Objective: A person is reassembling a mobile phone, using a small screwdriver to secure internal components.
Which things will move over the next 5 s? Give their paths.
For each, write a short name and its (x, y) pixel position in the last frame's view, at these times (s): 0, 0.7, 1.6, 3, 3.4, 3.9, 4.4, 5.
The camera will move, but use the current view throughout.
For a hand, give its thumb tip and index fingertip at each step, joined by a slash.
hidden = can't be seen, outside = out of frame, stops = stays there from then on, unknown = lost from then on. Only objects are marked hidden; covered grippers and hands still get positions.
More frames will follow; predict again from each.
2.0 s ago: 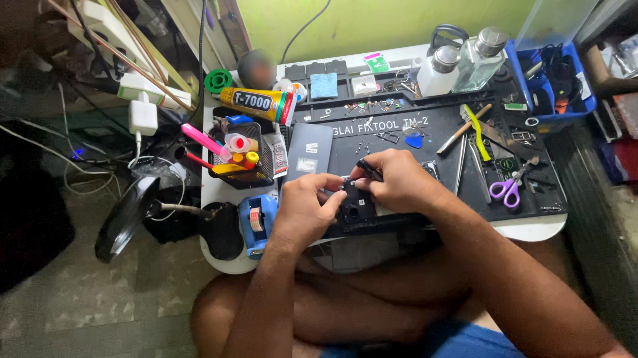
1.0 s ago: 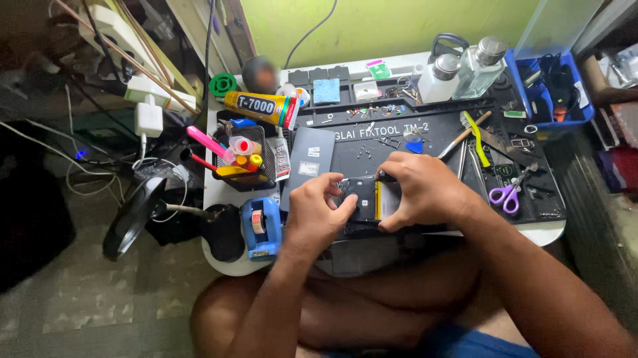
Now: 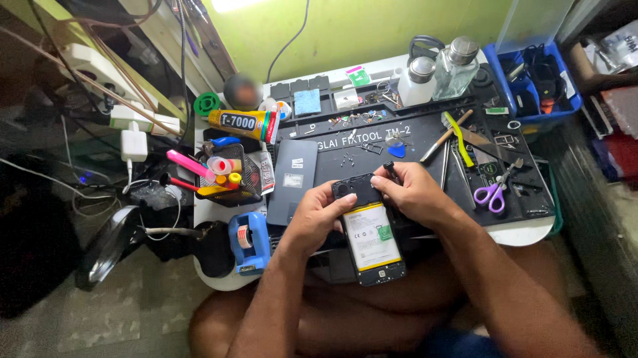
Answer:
opened smartphone with exposed battery: (368, 230) (367, 237) (363, 237) (363, 232) (369, 234) (370, 234) (361, 195) (373, 211)
small black screwdriver: (393, 175) (387, 172) (387, 175) (391, 173) (387, 173) (385, 171) (388, 165) (393, 156)
left hand: (355, 196)/(356, 192) (358, 203)/(363, 200) (357, 202)/(361, 193) (357, 195)/(360, 189) (353, 199)/(361, 189) (351, 203)/(359, 186) (335, 193)/(331, 183) (344, 238)/(324, 172)
right hand: (371, 179)/(368, 185) (368, 180)/(366, 185) (374, 190)/(370, 191) (376, 184)/(374, 189) (366, 188)/(370, 189) (362, 184)/(367, 190) (362, 229)/(376, 176) (381, 161)/(393, 175)

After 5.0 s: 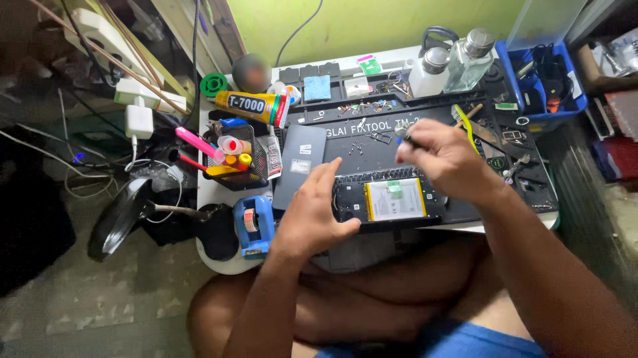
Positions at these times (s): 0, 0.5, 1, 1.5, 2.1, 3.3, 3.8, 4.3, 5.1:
small black screwdriver: (410, 143) (388, 137) (401, 133) (397, 143) (399, 145) (400, 148) (398, 150) (390, 154) (379, 159)
left hand: (356, 224)/(337, 158) (361, 233)/(342, 171) (369, 205)/(343, 163) (364, 173)/(365, 167) (362, 172)/(363, 171) (363, 173)/(364, 171) (355, 172)/(360, 170) (360, 187)/(363, 186) (359, 189)/(362, 186)
right hand: (398, 148)/(408, 163) (377, 133)/(376, 137) (395, 128)/(391, 133) (392, 137)/(389, 142) (398, 137)/(394, 141) (389, 147)/(389, 148) (388, 151)/(387, 153) (377, 153)/(381, 153) (368, 165)/(364, 140)

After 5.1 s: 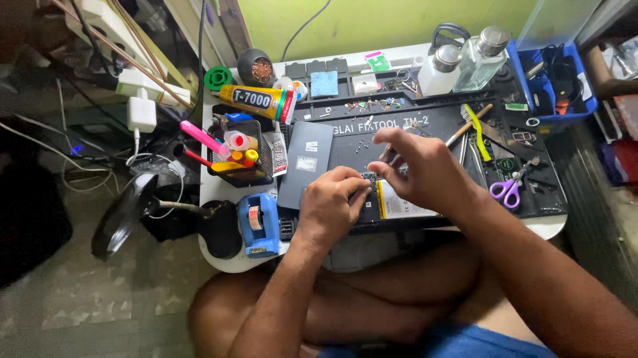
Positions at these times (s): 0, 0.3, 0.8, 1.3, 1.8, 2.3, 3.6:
small black screwdriver: (389, 159) (386, 164) (386, 164) (385, 163) (385, 163) (385, 164) (400, 166)
right hand: (377, 165)/(374, 138) (376, 167)/(379, 157) (370, 171)/(371, 163) (372, 172)/(363, 162) (374, 169)/(371, 154) (374, 167)/(382, 159) (388, 167)/(400, 154)

